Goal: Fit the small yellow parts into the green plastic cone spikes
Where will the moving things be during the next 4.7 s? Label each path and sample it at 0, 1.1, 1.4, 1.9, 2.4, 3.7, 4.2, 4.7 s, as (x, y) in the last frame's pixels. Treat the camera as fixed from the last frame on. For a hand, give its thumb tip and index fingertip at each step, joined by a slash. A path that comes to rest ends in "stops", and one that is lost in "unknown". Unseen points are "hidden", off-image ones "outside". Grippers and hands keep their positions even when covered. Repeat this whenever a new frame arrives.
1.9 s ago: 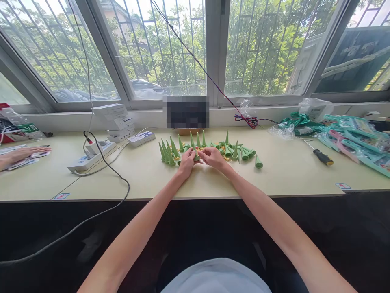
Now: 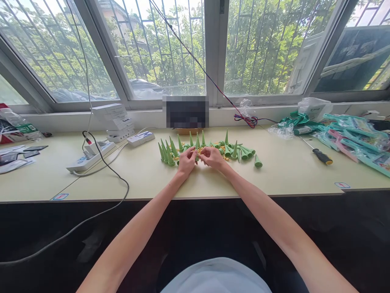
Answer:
green plastic cone spike: (197, 157) (200, 154) (203, 155) (206, 153) (203, 155) (188, 154) stops
left hand: (199, 151)/(198, 147) (202, 153)/(201, 151) (205, 156)/(205, 154) (209, 160)/(206, 153) (206, 159)/(205, 155) (192, 153)/(191, 146) (189, 154)/(190, 149) (189, 158)/(189, 151)
right hand: (197, 155)/(201, 158) (205, 146)/(205, 150) (204, 148)/(206, 149) (208, 144)/(209, 144) (204, 150)/(204, 148) (198, 156)/(198, 155) (198, 157)/(196, 155) (198, 158)/(195, 154)

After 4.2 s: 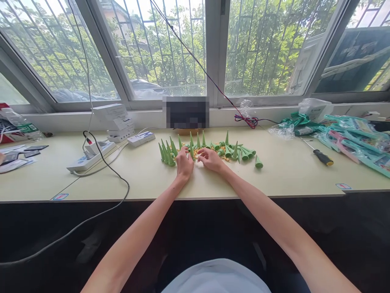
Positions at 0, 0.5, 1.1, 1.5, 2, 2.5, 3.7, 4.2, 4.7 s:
green plastic cone spike: (188, 154) (188, 151) (188, 153) (183, 160) (183, 161) (192, 163) (191, 156) (183, 155) (184, 157)
left hand: (190, 154)/(190, 149) (189, 159)/(189, 152) (190, 160)/(190, 155) (184, 165)/(185, 157) (183, 165)/(183, 161) (190, 166)/(190, 165) (204, 165)/(204, 168) (190, 165)/(192, 167) (186, 163)/(185, 164)
right hand: (199, 157)/(197, 155) (199, 159)/(195, 154) (198, 158)/(194, 154) (197, 158)/(194, 156) (199, 156)/(197, 155) (204, 153)/(201, 152) (207, 146)/(205, 150) (206, 147)/(205, 153) (204, 148)/(204, 154)

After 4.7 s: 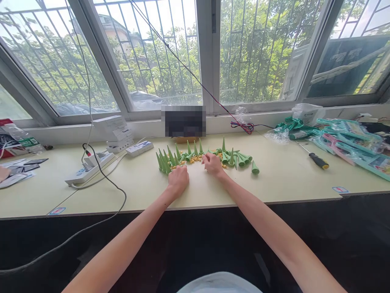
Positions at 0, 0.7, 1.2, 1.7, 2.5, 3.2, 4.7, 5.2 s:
green plastic cone spike: (182, 165) (184, 165) (196, 160) (200, 164) (192, 160) (185, 159) (193, 161) (196, 167)
left hand: (185, 171)/(184, 172) (184, 171)/(184, 173) (197, 165)/(198, 167) (203, 165)/(204, 163) (196, 162)/(194, 166) (190, 160)/(189, 159) (195, 166)/(196, 160) (195, 162)/(196, 160)
right hand: (203, 156)/(203, 161) (202, 156)/(202, 162) (204, 154)/(203, 158) (207, 154)/(206, 153) (205, 153)/(203, 154) (205, 158)/(202, 158) (203, 165)/(201, 167) (204, 163)/(202, 168)

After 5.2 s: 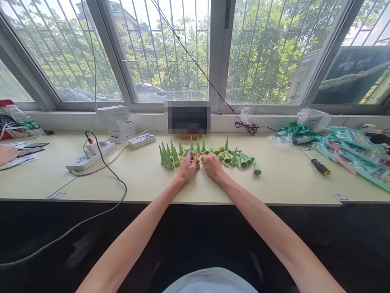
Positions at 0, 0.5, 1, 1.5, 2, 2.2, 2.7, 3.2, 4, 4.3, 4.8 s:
left hand: (196, 158)/(197, 157) (196, 159)/(197, 159) (196, 159)/(196, 158) (197, 158)/(197, 162) stops

